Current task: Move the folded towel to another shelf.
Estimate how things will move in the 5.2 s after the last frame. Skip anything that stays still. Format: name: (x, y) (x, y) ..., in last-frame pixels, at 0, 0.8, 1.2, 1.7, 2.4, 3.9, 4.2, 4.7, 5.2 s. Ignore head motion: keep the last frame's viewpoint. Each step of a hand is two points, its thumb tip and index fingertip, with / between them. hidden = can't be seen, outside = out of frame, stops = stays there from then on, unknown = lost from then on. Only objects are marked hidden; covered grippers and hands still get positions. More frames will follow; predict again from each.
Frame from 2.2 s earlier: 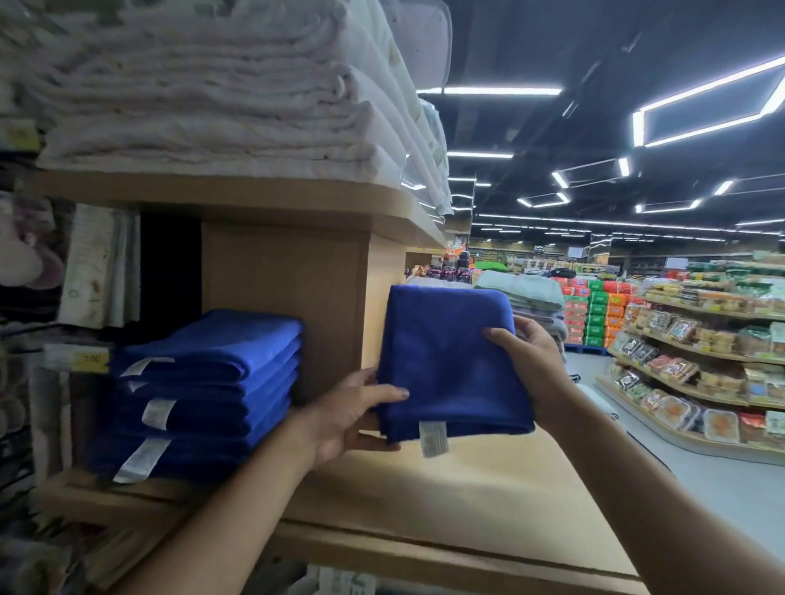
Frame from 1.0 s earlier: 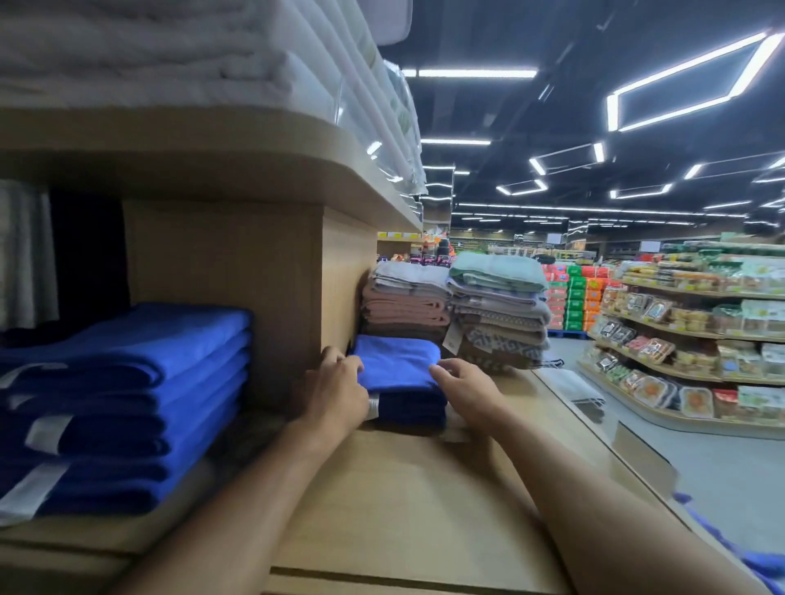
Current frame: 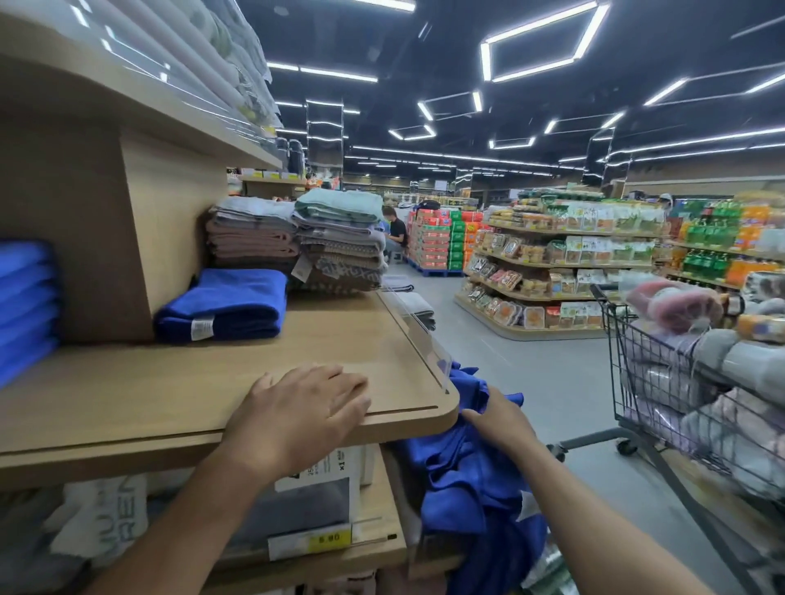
blue towel with white tag: (469, 460) (478, 398) (396, 364) (206, 455) (266, 453) (293, 418) (297, 421) (260, 405) (284, 433)
left hand: (365, 388)/(365, 361) (389, 385)/(372, 363) (348, 283)/(358, 292) (149, 315)/(186, 318) (175, 360)/(168, 316) (245, 326)/(261, 303) (251, 322)/(262, 319) (170, 297)/(195, 234) (188, 320)/(142, 364)
right hand: (464, 414)/(477, 402) (445, 251)/(436, 252) (364, 187)/(365, 189) (287, 377)/(304, 383) (298, 307)/(288, 293) (276, 375)/(244, 388) (261, 358)/(249, 373) (265, 372)/(283, 378) (235, 393)/(237, 399)

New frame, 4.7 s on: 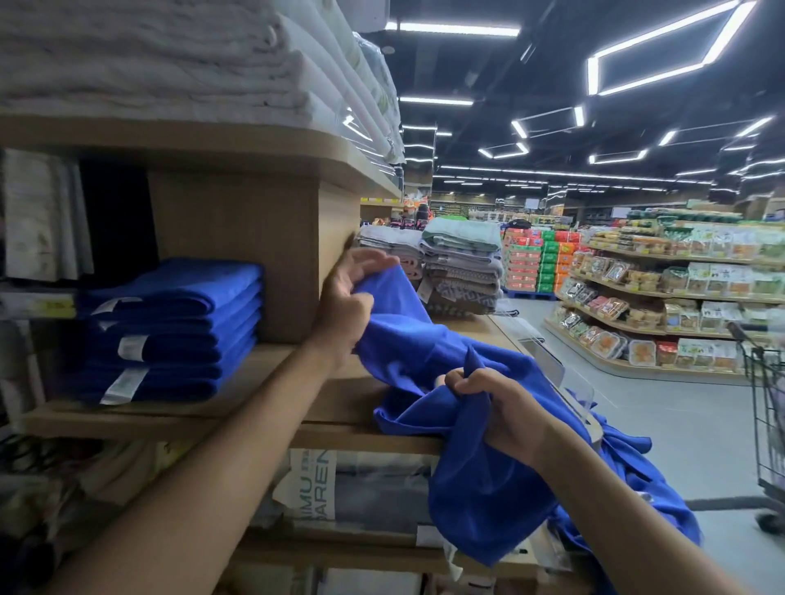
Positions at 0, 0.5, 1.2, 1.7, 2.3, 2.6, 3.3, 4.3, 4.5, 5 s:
blue towel with white tag: (464, 411) (462, 436) (465, 428) (467, 442) (466, 444) (467, 446) (479, 452) (376, 314) (374, 344) (371, 353)
left hand: (361, 315)/(384, 268) (363, 333)/(325, 365) (347, 343)/(356, 325) (385, 347)/(390, 343) (394, 345)/(395, 339) (395, 342)/(400, 340) (416, 359)/(423, 360) (400, 1)/(399, 15) outside (211, 71)/(214, 82)
right hand: (452, 385)/(463, 391) (429, 398)/(425, 403) (437, 369)/(422, 374) (444, 358)/(429, 362) (428, 361)/(411, 350) (422, 364)/(402, 364) (413, 362)/(425, 369) (506, 242)/(517, 255) (525, 289)/(540, 300) (568, 266)/(549, 234)

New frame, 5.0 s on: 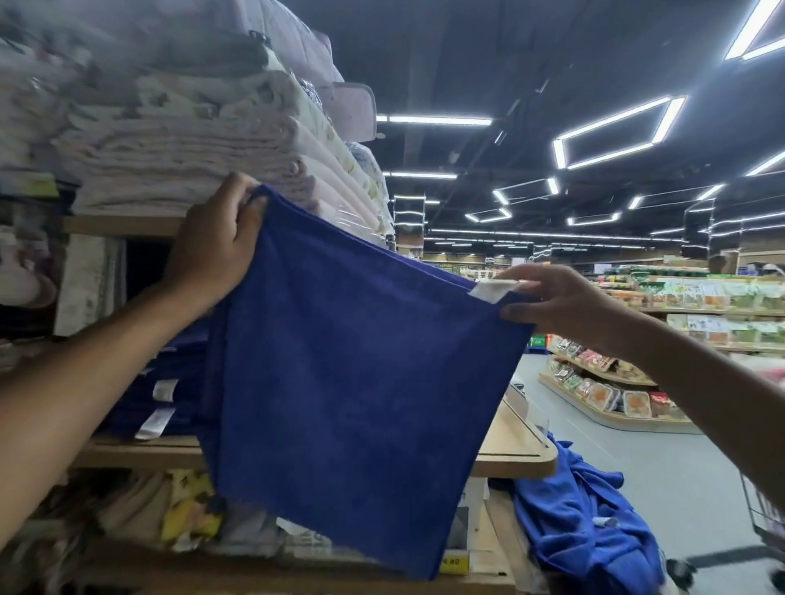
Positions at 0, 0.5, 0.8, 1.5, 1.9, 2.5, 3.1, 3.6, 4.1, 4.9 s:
blue towel with white tag: (362, 380) (392, 477) (381, 475) (404, 455) (402, 456) (398, 466) (400, 456) (394, 462) (400, 458) (401, 452)
left hand: (261, 197)/(260, 201) (271, 303)/(278, 314) (281, 364)/(282, 377) (334, 375)/(332, 363) (300, 514)/(296, 497) (278, 533)/(285, 532) (282, 487)/(292, 491) (270, 493)/(275, 467) (326, 402)/(318, 401) (316, 364)/(316, 366)
right hand: (503, 314)/(488, 292) (491, 332)/(513, 359) (486, 384)/(485, 394) (428, 403)/(435, 414) (427, 404)/(428, 403) (426, 404)/(428, 402) (426, 404)/(429, 405) (426, 404)/(427, 408) (428, 404)/(430, 404) (467, 381)/(473, 389)

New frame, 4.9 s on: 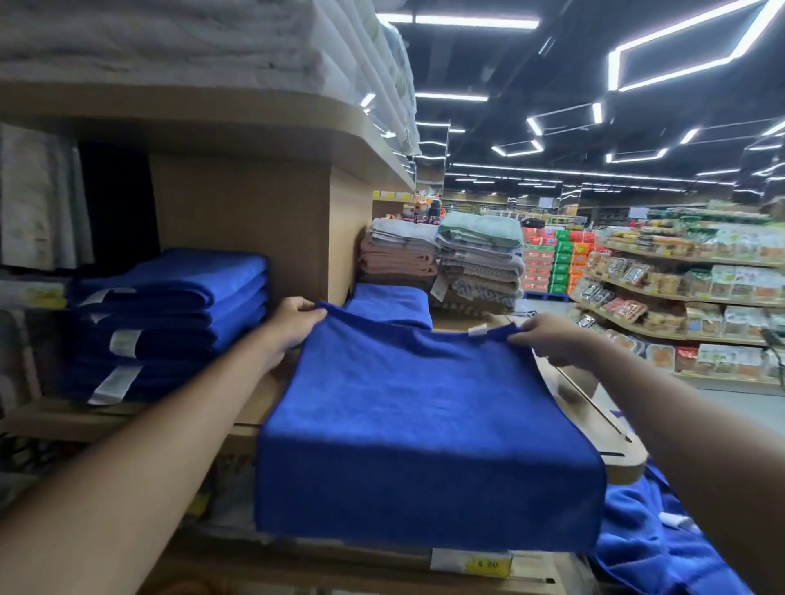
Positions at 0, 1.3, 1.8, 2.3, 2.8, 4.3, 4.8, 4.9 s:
blue towel with white tag: (427, 423) (423, 428) (422, 415) (441, 421) (440, 420) (344, 424) (344, 418) (346, 411)
left hand: (324, 312)/(324, 315) (305, 381)/(338, 374) (378, 389)/(370, 364) (406, 400)/(403, 363) (424, 410)/(415, 377) (314, 375)/(326, 358) (314, 380)/(321, 355) (315, 378)/(320, 352)
right hand: (512, 341)/(520, 352) (505, 387)/(502, 395) (452, 402)/(470, 371) (506, 402)/(534, 373) (532, 382)/(538, 397) (306, 414)/(312, 376) (360, 379)/(383, 397) (357, 381)/(377, 375)

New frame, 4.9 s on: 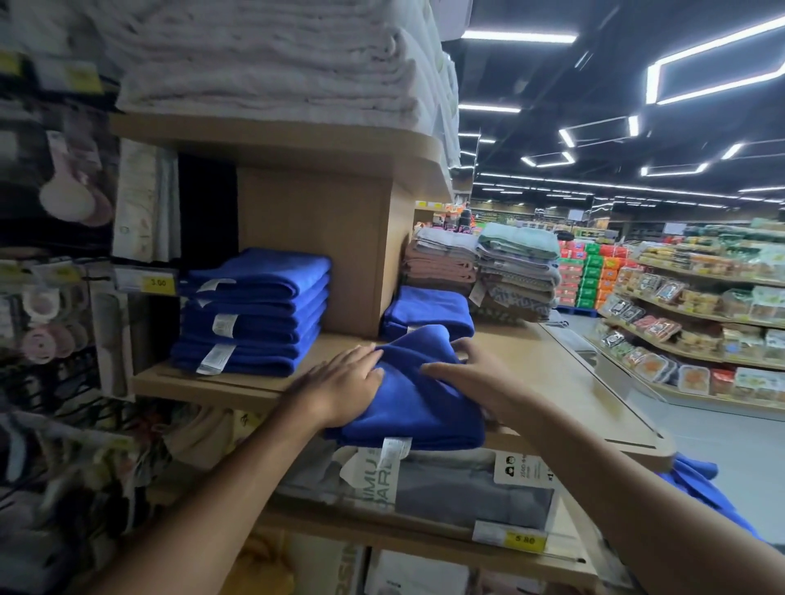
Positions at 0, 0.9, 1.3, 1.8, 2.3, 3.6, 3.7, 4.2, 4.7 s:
blue towel with white tag: (408, 393) (446, 334) (451, 277) (437, 301) stops
blue towel with white tag: hidden hidden hidden hidden hidden (669, 512) (681, 478) (618, 339) (529, 450)
left hand: (378, 364)/(380, 343) (408, 293)/(420, 307) (417, 282)/(412, 260) (407, 281)/(413, 273) (424, 314)/(434, 305) (530, 404)/(507, 385) (532, 405)/(508, 387) (521, 337)/(534, 359) (471, 392)/(480, 369)
right hand: (418, 367)/(433, 364) (472, 352)/(466, 331) (473, 290)/(471, 278) (455, 298)/(469, 288) (451, 300)/(452, 302) (649, 421)/(654, 433) (664, 385)/(661, 394) (614, 227)/(616, 229) (553, 398)/(518, 364)

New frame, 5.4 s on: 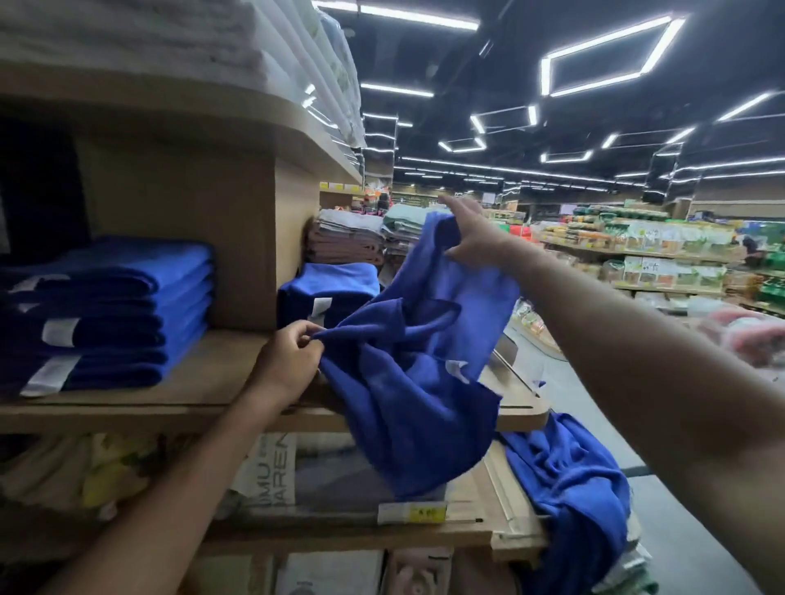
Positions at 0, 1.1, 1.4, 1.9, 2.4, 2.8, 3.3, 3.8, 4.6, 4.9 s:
blue towel with white tag: (417, 356) (419, 421) (420, 424) (419, 429) (413, 446) (414, 440) (408, 439) (398, 430) (404, 437) (403, 440)
left hand: (318, 343)/(330, 339) (357, 431)/(326, 450) (407, 346)/(390, 350) (326, 318)/(313, 332) (402, 354)/(406, 350) (394, 352)/(390, 360) (388, 344)/(388, 350) (397, 326)/(380, 315) (392, 316)/(397, 341) (393, 320)/(409, 330)
right hand: (454, 258)/(443, 212) (441, 372)/(470, 383) (429, 373)/(457, 380) (423, 383)/(461, 385) (428, 382)/(443, 391) (440, 370)/(439, 388) (397, 322)/(388, 331) (403, 324)/(391, 331) (399, 321)/(405, 323) (399, 320)/(405, 325)

